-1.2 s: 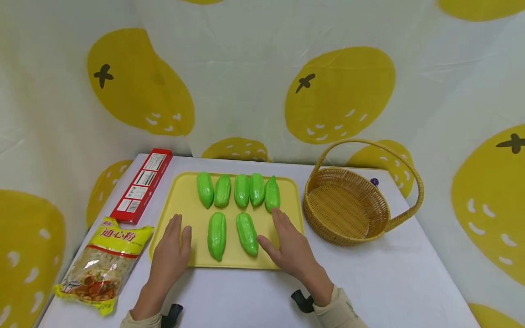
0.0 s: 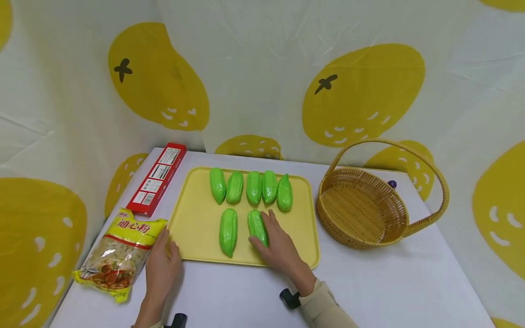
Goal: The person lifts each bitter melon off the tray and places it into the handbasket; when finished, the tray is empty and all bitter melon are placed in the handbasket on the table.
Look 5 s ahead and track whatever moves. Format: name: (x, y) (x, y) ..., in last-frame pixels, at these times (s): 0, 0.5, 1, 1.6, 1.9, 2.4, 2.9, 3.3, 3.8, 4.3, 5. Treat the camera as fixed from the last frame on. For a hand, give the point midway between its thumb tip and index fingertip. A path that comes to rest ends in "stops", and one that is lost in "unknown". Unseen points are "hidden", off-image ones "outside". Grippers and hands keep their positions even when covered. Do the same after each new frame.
green bitter melon: (258, 230) (256, 230) (257, 228) (268, 219) (278, 213) (291, 204) (309, 197) (322, 194) (332, 192) (341, 188) (340, 191)
right hand: (261, 225) (258, 225) (259, 224) (269, 215) (279, 210) (295, 201) (313, 195) (327, 191) (339, 186) (349, 181) (347, 183)

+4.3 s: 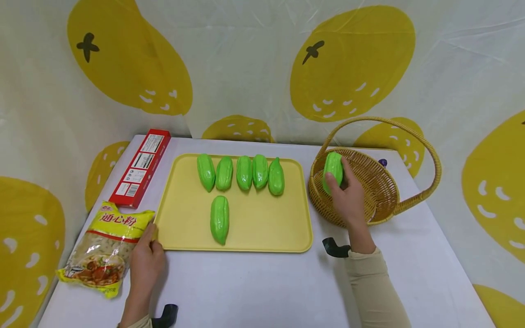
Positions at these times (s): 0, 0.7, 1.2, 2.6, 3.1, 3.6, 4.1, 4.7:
green bitter melon: (333, 172) (332, 175) (328, 183) (330, 197) stops
right hand: (341, 164) (340, 166) (331, 176) (330, 192) (331, 190) (330, 170) (301, 175) (264, 190)

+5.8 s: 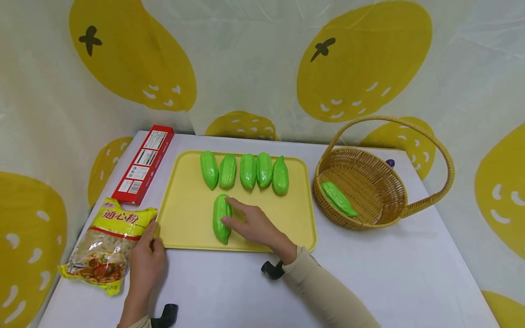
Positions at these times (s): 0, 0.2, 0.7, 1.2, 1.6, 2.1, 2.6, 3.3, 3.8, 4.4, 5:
green bitter melon: (221, 218) (222, 218) (221, 218) (221, 217) (223, 218) (225, 215) (233, 208) (260, 196) (278, 195) (305, 185) (331, 172)
right hand: (228, 209) (226, 210) (221, 215) (221, 215) (222, 216) (225, 212) (236, 204) (264, 194) (283, 194) (312, 183) (340, 168)

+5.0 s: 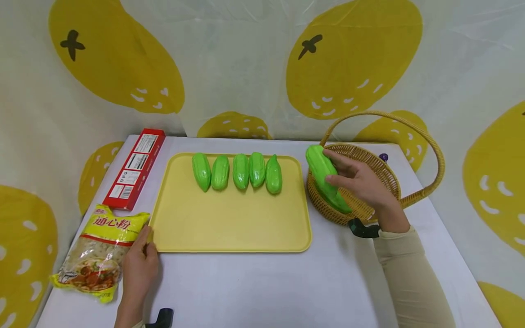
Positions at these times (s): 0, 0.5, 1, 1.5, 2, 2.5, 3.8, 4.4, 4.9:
green bitter melon: (322, 169) (335, 166) (339, 172) (341, 181) (339, 189) stops
right hand: (331, 165) (341, 161) (343, 169) (344, 177) (343, 185) (343, 185) (331, 166) (308, 167) (296, 169)

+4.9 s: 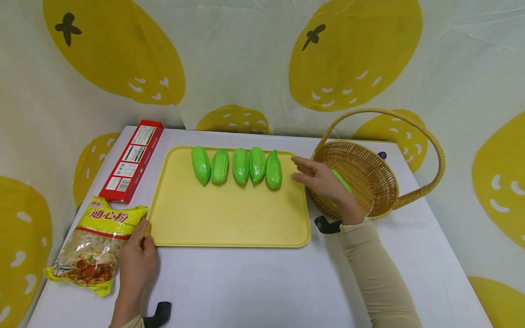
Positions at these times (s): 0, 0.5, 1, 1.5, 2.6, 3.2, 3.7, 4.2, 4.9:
green bitter melon: (273, 170) (273, 170) (273, 170) (273, 170) (274, 169) (272, 165) (271, 162) (277, 164) (294, 166)
right hand: (297, 166) (287, 168) (283, 166) (280, 168) (279, 168) (277, 166) (276, 165) (281, 167) (300, 170)

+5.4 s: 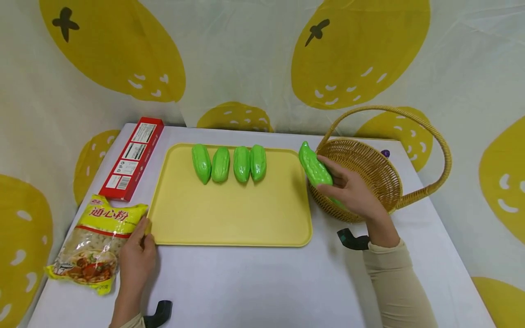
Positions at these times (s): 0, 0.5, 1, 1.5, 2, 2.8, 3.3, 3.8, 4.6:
green bitter melon: (315, 169) (337, 159) (345, 154) (348, 158) (350, 167) (352, 174) (352, 173) (347, 170) hidden
right hand: (322, 171) (344, 161) (353, 156) (356, 158) (359, 166) (362, 174) (363, 171) (352, 156) (326, 152)

